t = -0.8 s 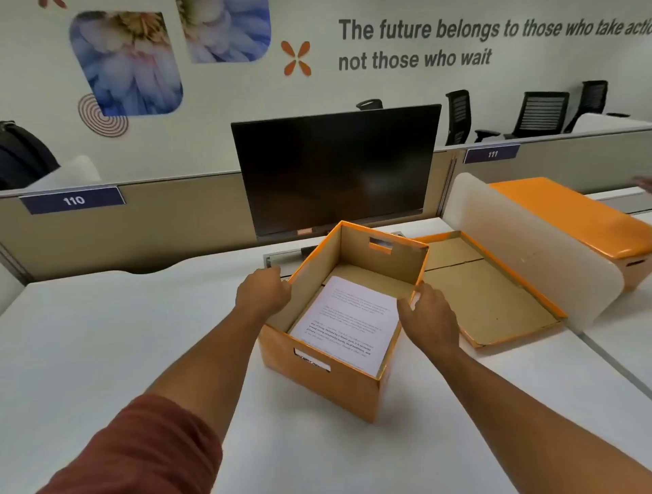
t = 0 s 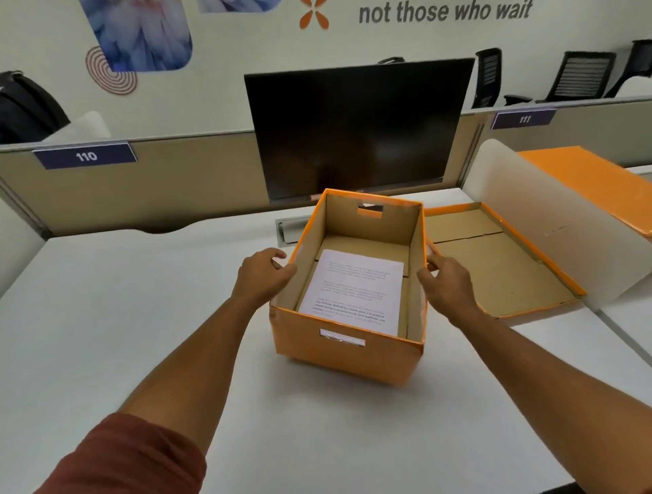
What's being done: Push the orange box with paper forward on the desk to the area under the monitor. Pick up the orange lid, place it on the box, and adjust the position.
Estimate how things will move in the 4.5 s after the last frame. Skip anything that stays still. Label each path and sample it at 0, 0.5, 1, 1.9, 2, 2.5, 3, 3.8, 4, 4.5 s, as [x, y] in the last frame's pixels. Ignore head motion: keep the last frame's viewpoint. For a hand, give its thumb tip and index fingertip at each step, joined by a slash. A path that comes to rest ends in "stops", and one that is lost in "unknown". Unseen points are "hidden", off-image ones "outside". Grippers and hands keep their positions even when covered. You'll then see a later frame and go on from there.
orange cardboard box with paper: [351, 290] [393, 316] [399, 322] [414, 398] stops
orange box lid: [494, 261] [494, 261] [494, 261] [500, 260] [502, 260] [489, 208] [520, 183] [391, 238] [387, 276] [382, 294]
left hand: [295, 262]/[287, 259] [321, 310]/[309, 294] [330, 323]/[311, 309] [429, 277]/[416, 278] [433, 281]/[418, 281] [460, 268]/[447, 267] [477, 262]/[461, 278] [337, 287]/[333, 306] [323, 310]/[326, 344] [325, 327]/[332, 363]
right hand: [423, 267]/[422, 265] [442, 275]/[435, 270] [446, 276]/[436, 274] [488, 310]/[483, 311] [491, 310]/[485, 312] [564, 236]/[550, 232] outside [525, 274]/[501, 265] [504, 309]/[482, 302] [489, 337]/[473, 327]

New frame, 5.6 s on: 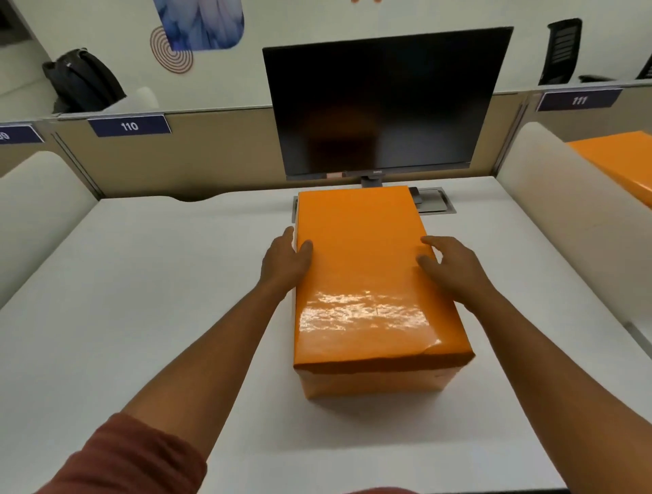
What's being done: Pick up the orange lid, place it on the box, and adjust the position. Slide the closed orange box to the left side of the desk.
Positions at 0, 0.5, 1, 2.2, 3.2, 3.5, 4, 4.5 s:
orange cardboard box with paper: [377, 380] [377, 380] [377, 380] [271, 426] [134, 334] [81, 332] [10, 324] outside
orange box lid: [372, 275] [369, 279] [368, 279] [260, 306] [127, 251] [85, 250] [28, 244] outside
left hand: [310, 237]/[290, 226] [305, 219]/[301, 211] [308, 228]/[298, 217] [175, 334]/[170, 318] [55, 278]/[68, 272] [13, 272]/[31, 270] outside outside
right hand: [420, 253]/[425, 236] [386, 222]/[398, 208] [394, 226]/[405, 204] [331, 305]/[327, 304] [191, 245]/[197, 243] [138, 254]/[151, 246] [75, 251]/[98, 245] [40, 255]/[74, 240]

